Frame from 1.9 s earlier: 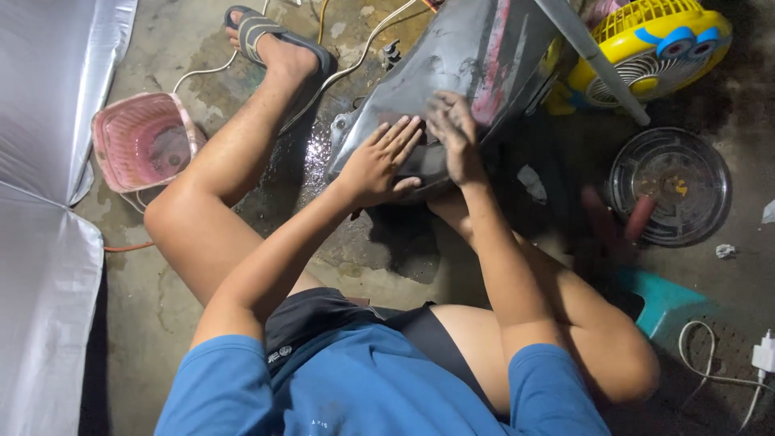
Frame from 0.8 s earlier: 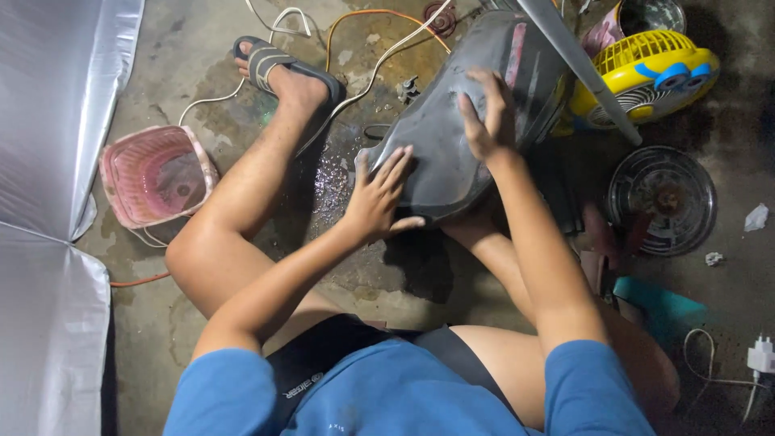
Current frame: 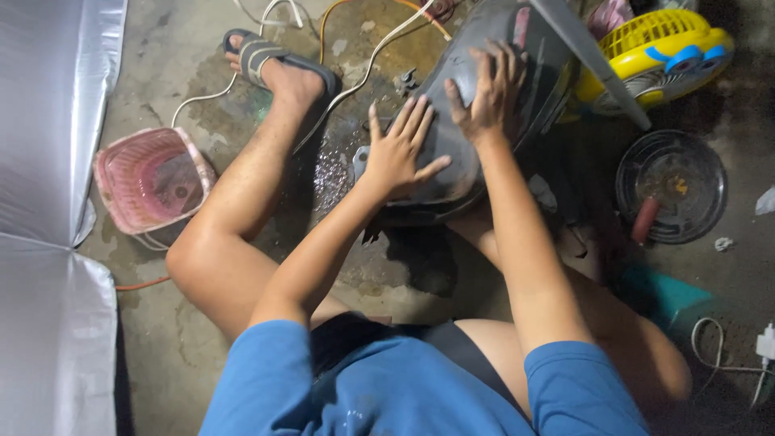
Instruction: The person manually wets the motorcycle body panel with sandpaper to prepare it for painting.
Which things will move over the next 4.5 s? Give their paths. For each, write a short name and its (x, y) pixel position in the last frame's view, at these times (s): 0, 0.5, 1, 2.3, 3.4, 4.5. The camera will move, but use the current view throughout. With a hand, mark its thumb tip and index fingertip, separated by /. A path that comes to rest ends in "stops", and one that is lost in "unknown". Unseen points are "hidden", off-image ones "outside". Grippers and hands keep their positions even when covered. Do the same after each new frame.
small dark piece of sandpaper: (415, 122) (402, 159) (383, 194) (392, 186) (430, 123) (413, 143)
left hand: (443, 172)/(424, 115) (433, 200)/(415, 144) (413, 233)/(397, 176) (423, 225)/(404, 167) (455, 171)/(436, 116) (444, 187)/(424, 132)

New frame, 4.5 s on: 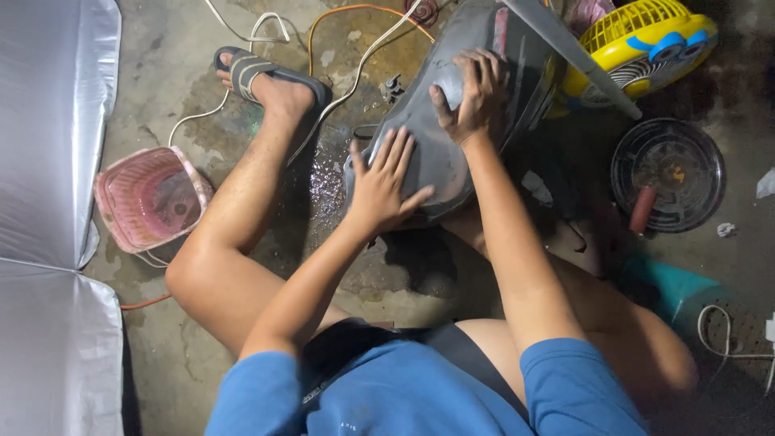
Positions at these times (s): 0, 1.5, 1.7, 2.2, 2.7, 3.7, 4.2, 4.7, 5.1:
small dark piece of sandpaper: (397, 149) (394, 161) (380, 193) (378, 183) (399, 143) (386, 157) (389, 185) (383, 191) (390, 152)
left hand: (432, 191)/(408, 137) (428, 205)/(404, 149) (415, 231)/(391, 174) (413, 222)/(388, 165) (430, 191)/(406, 135) (421, 199)/(396, 143) (422, 223)/(399, 165) (418, 225)/(396, 168) (425, 199)/(396, 142)

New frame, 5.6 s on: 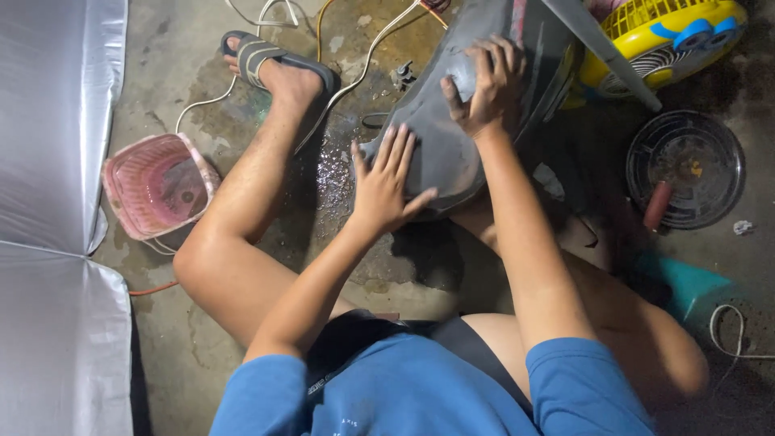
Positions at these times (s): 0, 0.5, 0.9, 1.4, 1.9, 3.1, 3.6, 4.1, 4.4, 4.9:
small dark piece of sandpaper: (400, 148) (403, 143) (410, 127) (416, 130) (413, 141) (396, 156) (391, 184) (394, 183) (396, 180) hidden
left hand: (436, 195)/(408, 138) (439, 193)/(411, 136) (446, 178)/(418, 121) (449, 184)/(422, 126) (448, 192)/(423, 134) (431, 204)/(404, 148) (424, 228)/(401, 170) stops

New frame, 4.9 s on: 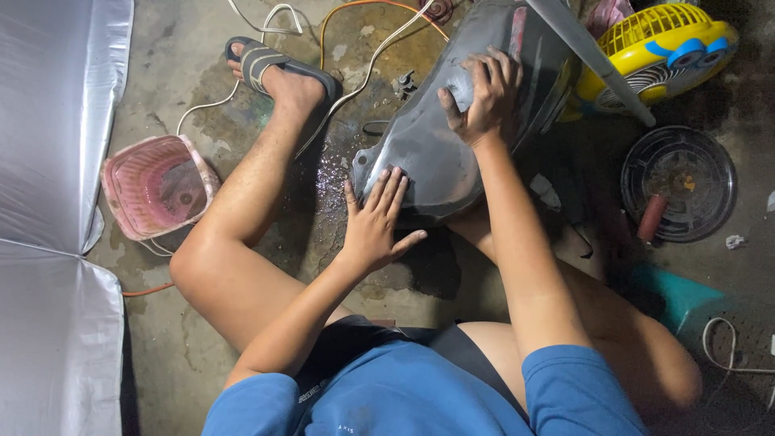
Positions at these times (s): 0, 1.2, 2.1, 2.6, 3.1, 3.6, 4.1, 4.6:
small dark piece of sandpaper: hidden (392, 189) (400, 172) (398, 169) (379, 170) (380, 170) (388, 187) (385, 184)

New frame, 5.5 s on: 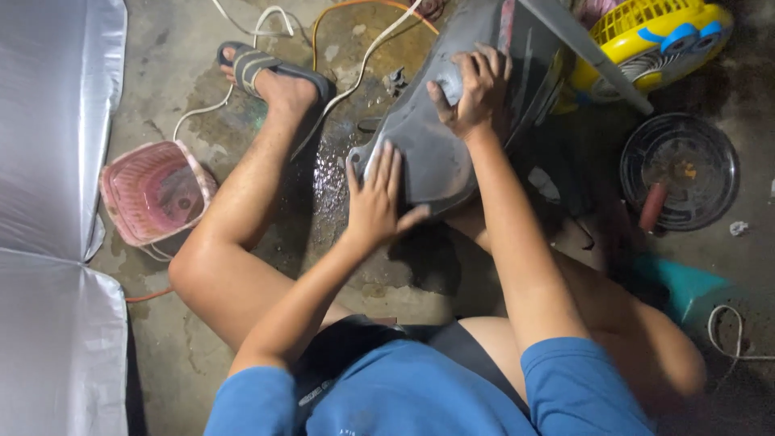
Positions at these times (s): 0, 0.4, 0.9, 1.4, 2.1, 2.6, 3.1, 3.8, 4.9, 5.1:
small dark piece of sandpaper: (391, 167) (400, 189) (396, 182) (405, 193) (389, 183) (392, 173) (396, 148) (397, 176) (394, 187) (388, 174)
left hand: (431, 213)/(398, 153) (436, 230)/(404, 168) (435, 227)/(403, 167) (439, 237)/(414, 172) (439, 223)/(392, 171) (438, 211)/(396, 177) (434, 190)/(402, 138) (434, 213)/(403, 158) (430, 230)/(398, 172) (424, 216)/(394, 160)

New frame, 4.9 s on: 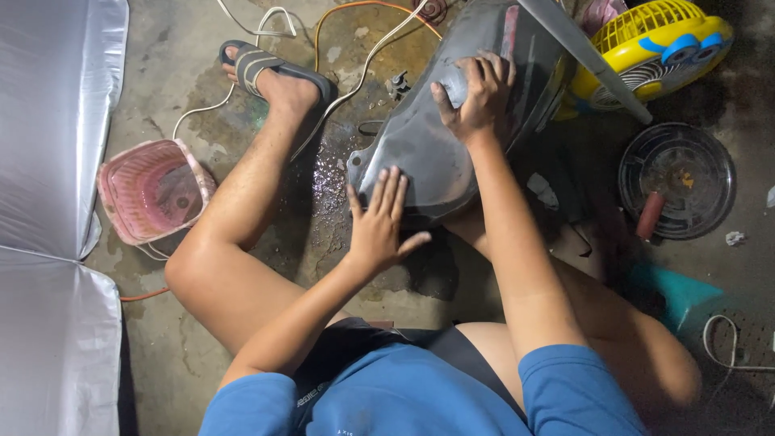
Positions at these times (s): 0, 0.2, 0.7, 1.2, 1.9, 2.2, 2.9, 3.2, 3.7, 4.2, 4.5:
small dark piece of sandpaper: (395, 189) (389, 176) (395, 191) (396, 176) (391, 139) (400, 186) (389, 152) (391, 150) (405, 126) (384, 170) (405, 148)
left hand: (430, 232)/(399, 174) (424, 218)/(395, 162) (430, 235)/(404, 177) (431, 220)/(403, 164) (432, 192)/(398, 135) (438, 228)/(413, 169) (428, 194)/(397, 137) (427, 199)/(398, 139) (437, 176)/(412, 117) (416, 214)/(397, 156) (434, 198)/(414, 139)

